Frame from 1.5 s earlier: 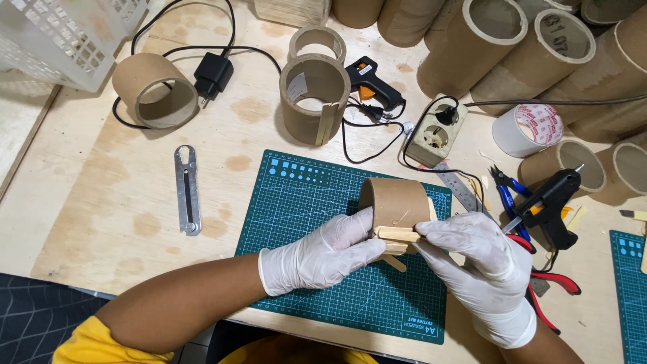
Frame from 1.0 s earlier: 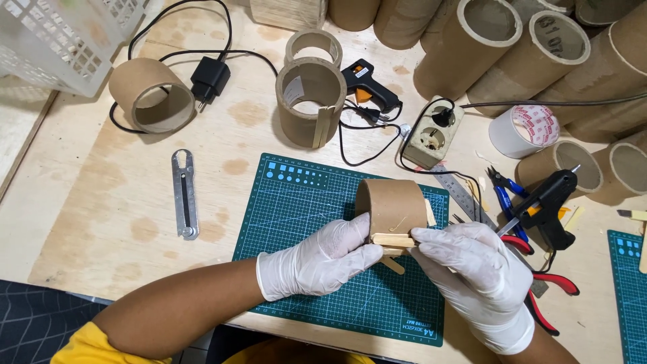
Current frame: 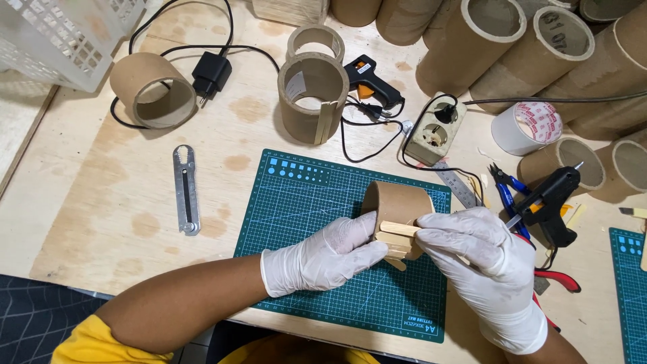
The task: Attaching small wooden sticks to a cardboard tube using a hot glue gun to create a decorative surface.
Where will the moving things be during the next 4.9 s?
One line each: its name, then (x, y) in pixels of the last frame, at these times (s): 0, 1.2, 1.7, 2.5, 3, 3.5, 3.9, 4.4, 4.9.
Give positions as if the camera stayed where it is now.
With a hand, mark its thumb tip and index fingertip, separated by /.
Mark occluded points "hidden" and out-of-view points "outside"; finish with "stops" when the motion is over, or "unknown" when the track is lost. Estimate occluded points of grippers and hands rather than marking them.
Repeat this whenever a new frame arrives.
short cardboard tube clad with wooden sticks: (397, 215) (397, 213) (396, 211) (398, 210) (390, 199) (384, 199) (384, 199) (384, 194) (383, 193)
small wooden stick: (399, 229) (395, 227) (393, 227) (393, 229) (385, 204) (382, 204) (383, 208) stops
left hand: (386, 248)/(408, 213) (387, 245)/(407, 214) (387, 246)/(406, 216) (386, 245)/(404, 214) (374, 222)/(402, 188) (372, 203)/(397, 192) (375, 205)/(396, 186) (375, 208)/(396, 186) (377, 209)/(393, 181)
right hand: (423, 244)/(425, 231) (414, 244)/(414, 231) (413, 243)/(405, 230) (421, 243)/(414, 228) (411, 240)/(409, 208) (411, 232)/(402, 207) stops

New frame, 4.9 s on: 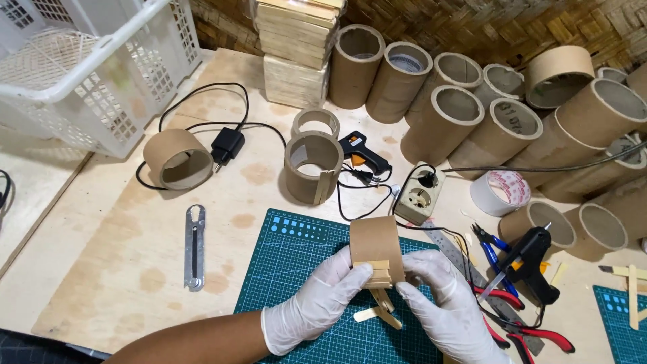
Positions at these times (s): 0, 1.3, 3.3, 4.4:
short cardboard tube clad with wooden sticks: (376, 251) (348, 218) (387, 266) (394, 285)
small wooden stick: (373, 265) (347, 233) (383, 284) (395, 308)
left hand: (370, 265)/(384, 240) (352, 236)/(353, 212) (382, 294)/(394, 269) (389, 316)/(403, 284)
right hand: (400, 285)/(396, 263) (412, 269)/(405, 255) (590, 269)/(598, 263) (425, 294)/(424, 288)

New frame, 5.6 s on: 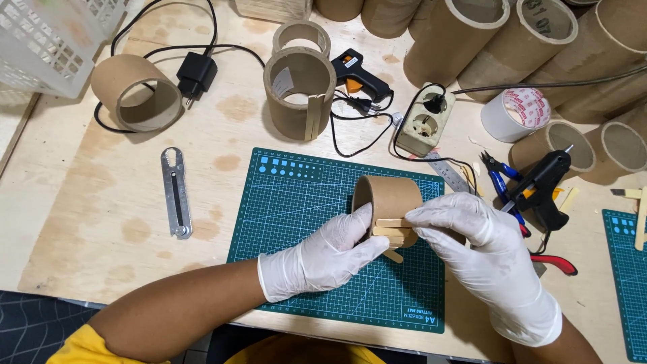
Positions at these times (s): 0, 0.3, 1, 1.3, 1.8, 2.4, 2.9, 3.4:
short cardboard tube clad with wooden sticks: (388, 209) (390, 213) (396, 221) (394, 217) (394, 217) (396, 210) stops
small wooden stick: (389, 233) (391, 233) (396, 246) (392, 241) (388, 240) (395, 239) hidden hidden
left hand: (388, 239)/(401, 200) (387, 242)/(400, 206) (390, 255)/(407, 218) (389, 251)/(403, 214) (390, 250)/(408, 210) (381, 229)/(401, 208) (384, 226)/(408, 209) (387, 235)/(405, 204)
right hand: (416, 229)/(412, 215) (417, 229)/(408, 214) (425, 239)/(416, 222) (416, 241)/(409, 220) (414, 242)/(408, 223) (442, 222)/(434, 214) (403, 242)/(404, 220) (404, 237)/(407, 218)

